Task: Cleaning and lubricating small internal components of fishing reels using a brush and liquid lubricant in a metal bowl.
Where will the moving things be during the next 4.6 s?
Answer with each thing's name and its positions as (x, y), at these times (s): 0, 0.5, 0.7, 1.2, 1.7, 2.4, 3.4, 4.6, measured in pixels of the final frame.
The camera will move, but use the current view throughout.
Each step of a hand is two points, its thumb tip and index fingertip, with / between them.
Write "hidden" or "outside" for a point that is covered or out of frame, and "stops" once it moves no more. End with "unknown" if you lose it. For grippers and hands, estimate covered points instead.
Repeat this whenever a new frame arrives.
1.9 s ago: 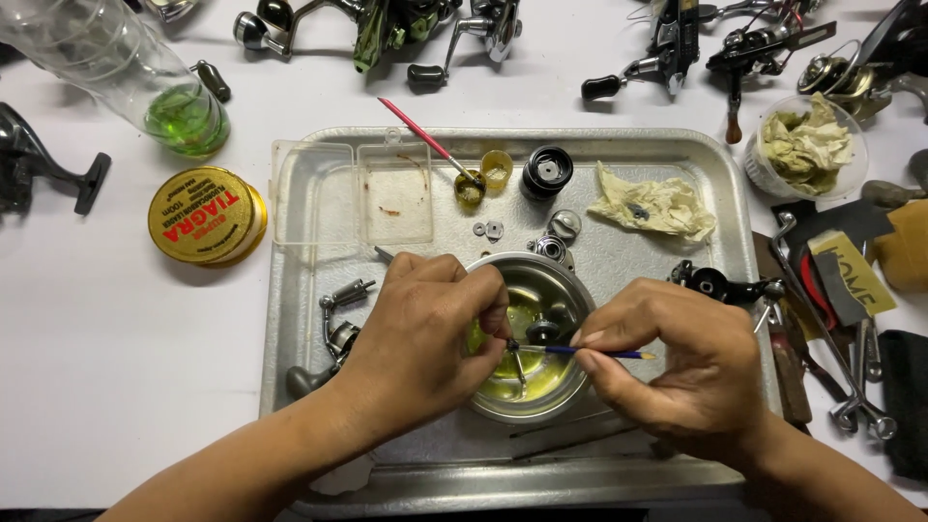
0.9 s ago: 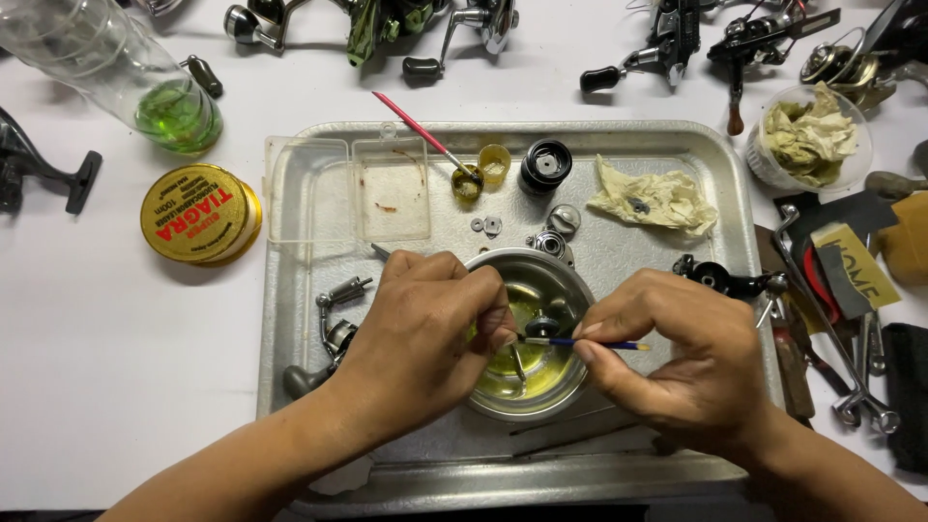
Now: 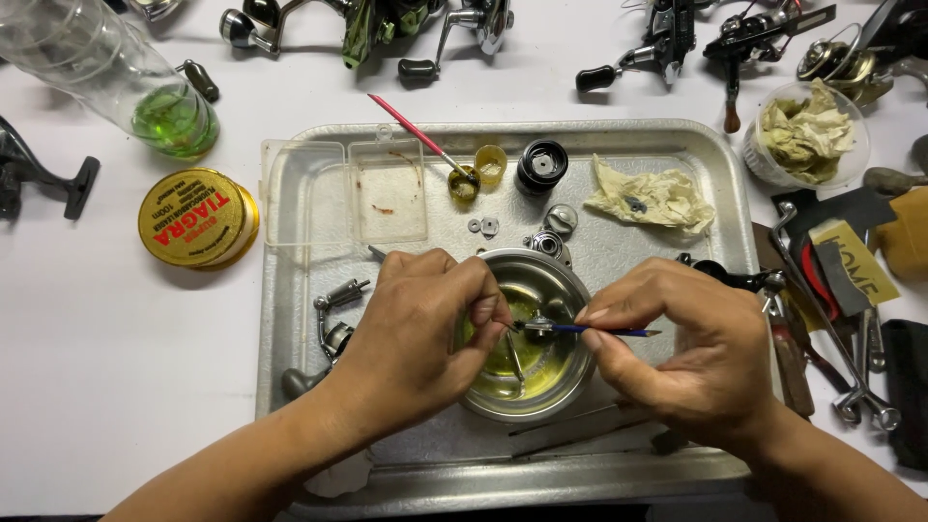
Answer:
blue-handled small brush: (583, 329) (544, 372) (547, 376) (563, 370) (620, 373) (620, 376) (555, 331) (534, 331)
short metal pin: (512, 326) (577, 267) (602, 244) (663, 188) stops
long thin metal shaft: (515, 362) (515, 362) (515, 362) (515, 362) (515, 362) (515, 362) (500, 330) (496, 325)
left hand: (493, 328)/(485, 327) (568, 232)/(554, 217) (652, 181)/(681, 160) (639, 160)/(685, 165) (504, 271)/(489, 277) (532, 293)/(498, 295) (501, 294)/(508, 282) (495, 284)/(503, 276)
right hand: (583, 334)/(597, 331) (554, 402)/(567, 386) (558, 404)/(574, 399) (572, 390)/(589, 390) (592, 369)/(617, 370) (593, 369)/(616, 370) (568, 352)/(587, 346) (547, 353)/(570, 348)

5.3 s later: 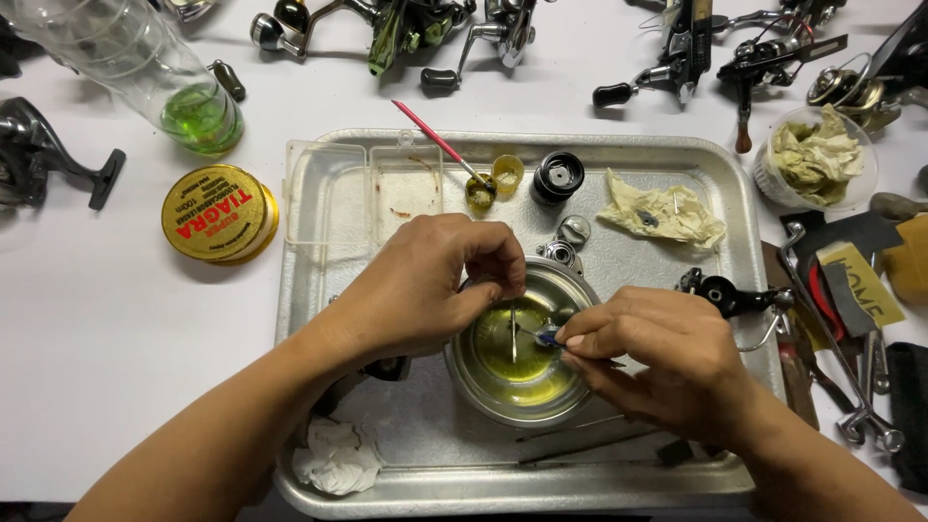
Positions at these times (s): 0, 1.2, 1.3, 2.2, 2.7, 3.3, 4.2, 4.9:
blue-handled small brush: (548, 336) (543, 375) (544, 344) (548, 352) (544, 372) (541, 375) (546, 328) (541, 366)
right hand: (557, 356)/(583, 355) (550, 389)/(579, 385) (550, 368)/(578, 364) (552, 370)/(584, 370) (550, 381)/(577, 384) (547, 388)/(578, 388) (559, 354)/(580, 353) (543, 377)/(574, 380)

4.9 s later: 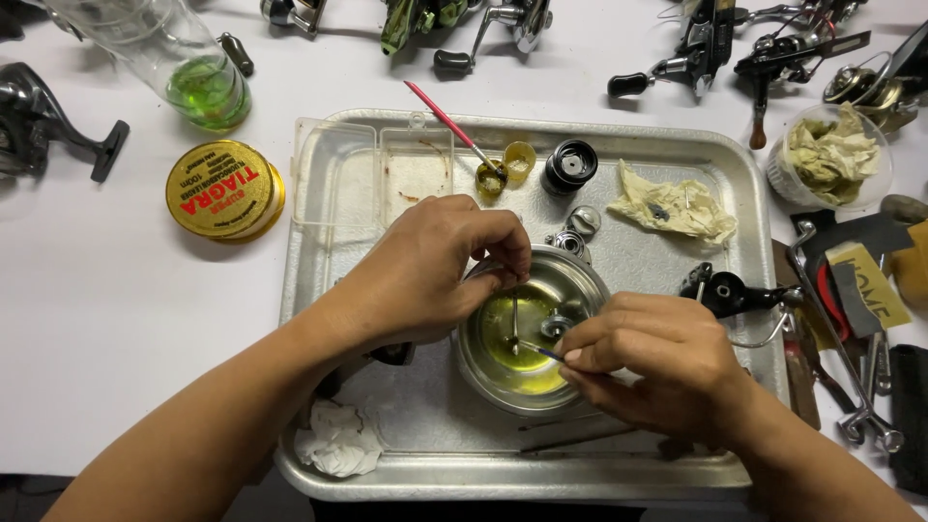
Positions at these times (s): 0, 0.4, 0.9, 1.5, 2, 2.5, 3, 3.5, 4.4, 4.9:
blue-handled small brush: (551, 354) (556, 331) (561, 355) (566, 326) (549, 357) (552, 368) (545, 368) (556, 336) (561, 356) (561, 347)
left hand: (504, 280)/(522, 275) (508, 281)/(526, 277) (519, 291)/(524, 281) (517, 286)/(523, 282) (509, 283)/(523, 282) (508, 281)/(524, 281) (507, 280)/(524, 280) (509, 282)/(526, 281) (525, 288)/(533, 249) (524, 290)/(536, 255)
right hand: (553, 365)/(585, 370) (564, 357)/(589, 354) (560, 366)/(594, 367) (577, 349)/(603, 349) (557, 374)/(580, 374) (557, 381)/(591, 379) (552, 386)/(580, 382) (566, 361)/(589, 364) (564, 370)/(592, 367) (563, 363)/(589, 357)

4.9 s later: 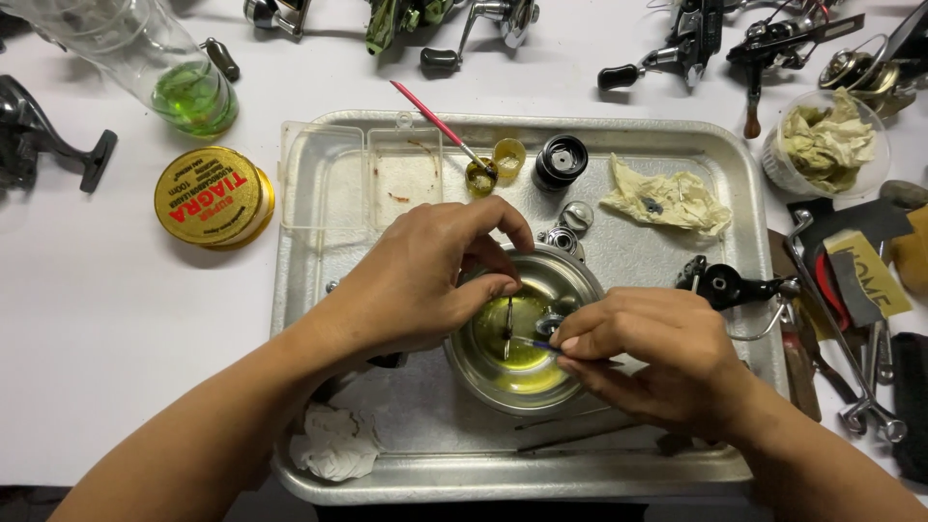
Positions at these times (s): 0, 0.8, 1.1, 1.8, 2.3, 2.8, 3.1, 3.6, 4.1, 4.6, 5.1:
blue-handled small brush: (551, 347) (558, 324) (556, 325) (542, 351) (559, 354) (548, 360) (563, 358) (573, 351) (620, 340) (651, 333) (631, 313)
long thin metal shaft: (509, 326) (510, 327) (509, 328) (510, 325) (498, 302) (618, 217) (705, 159) (682, 186) (650, 209) stops
left hand: (514, 289)/(524, 255) (509, 289)/(524, 263) (504, 285)/(525, 271) (508, 285)/(522, 277) (467, 258)/(493, 244) (596, 168)/(589, 143) (686, 114)/(703, 104) (673, 150)/(694, 150) (607, 158)/(646, 173) (559, 274)/(561, 257) (566, 325)/(544, 342)
right hand: (554, 363)/(579, 356) (571, 344)/(595, 343) (572, 349)/(590, 344) (547, 364)/(578, 364) (558, 366)/(588, 366) (550, 383)/(574, 381) (569, 379)/(585, 385) (579, 380)/(591, 382) (613, 344)/(645, 351) (637, 322)/(665, 339) (619, 308)/(644, 316)

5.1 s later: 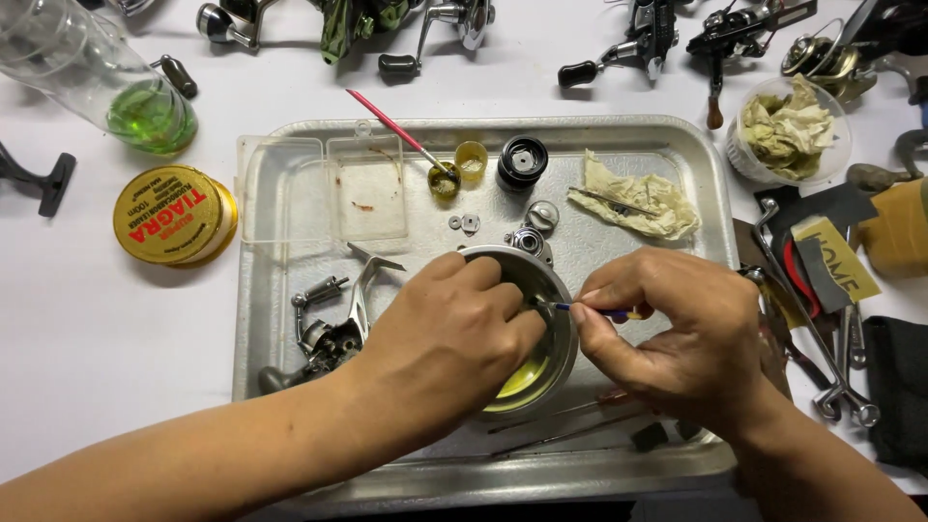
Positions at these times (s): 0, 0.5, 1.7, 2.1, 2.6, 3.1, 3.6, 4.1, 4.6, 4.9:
blue-handled small brush: (583, 307) (584, 309) (571, 328) (570, 330) (565, 331) (542, 333) (529, 327) (522, 330) (528, 334) (526, 323)
round metal reel gear: hidden hidden (516, 326) (515, 327) (510, 329) (472, 329) (471, 324) (478, 328) stops
left hand: (526, 322)/(505, 340) (499, 308)/(482, 334) (512, 333)/(494, 315) (508, 324)/(491, 315) (504, 313)/(482, 316) (467, 313)/(444, 327) (472, 304)/(445, 321) (484, 313)/(458, 317) stops
right hand: (571, 303)/(596, 310) (570, 306)/(591, 313) (555, 324)/(580, 336) (555, 326)/(580, 337) (553, 329)/(578, 337) (534, 338)/(560, 339) (526, 339)/(545, 334) (517, 339)/(539, 340) (523, 340)/(541, 344) (523, 330)/(542, 331)

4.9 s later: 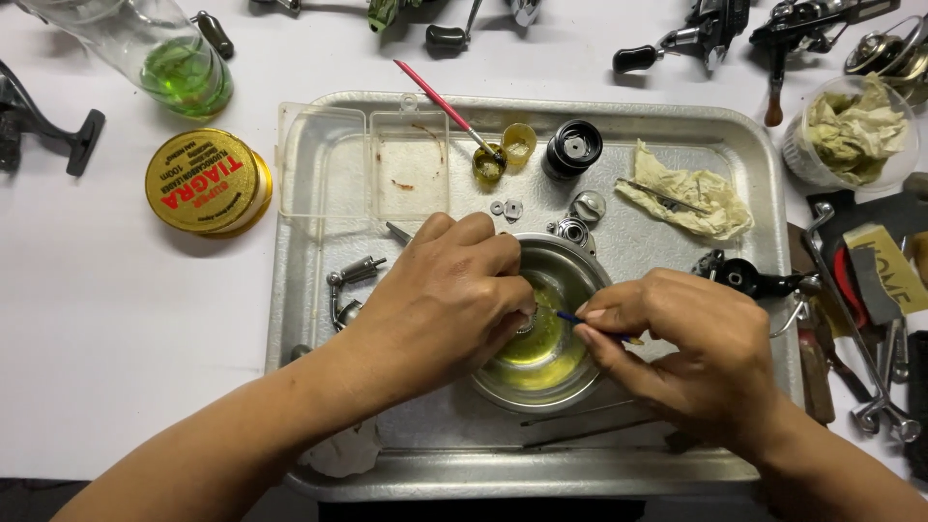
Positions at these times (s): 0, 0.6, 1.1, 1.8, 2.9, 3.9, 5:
blue-handled small brush: (583, 320) (583, 321) (582, 321) (585, 317) (567, 332) (568, 342) (571, 328)
right hand: (579, 327)/(600, 330) (577, 327)/(601, 333) (578, 327)/(602, 330) (580, 326)/(603, 329) (564, 345)/(593, 345) (565, 354)/(595, 354) (567, 342)/(590, 338)

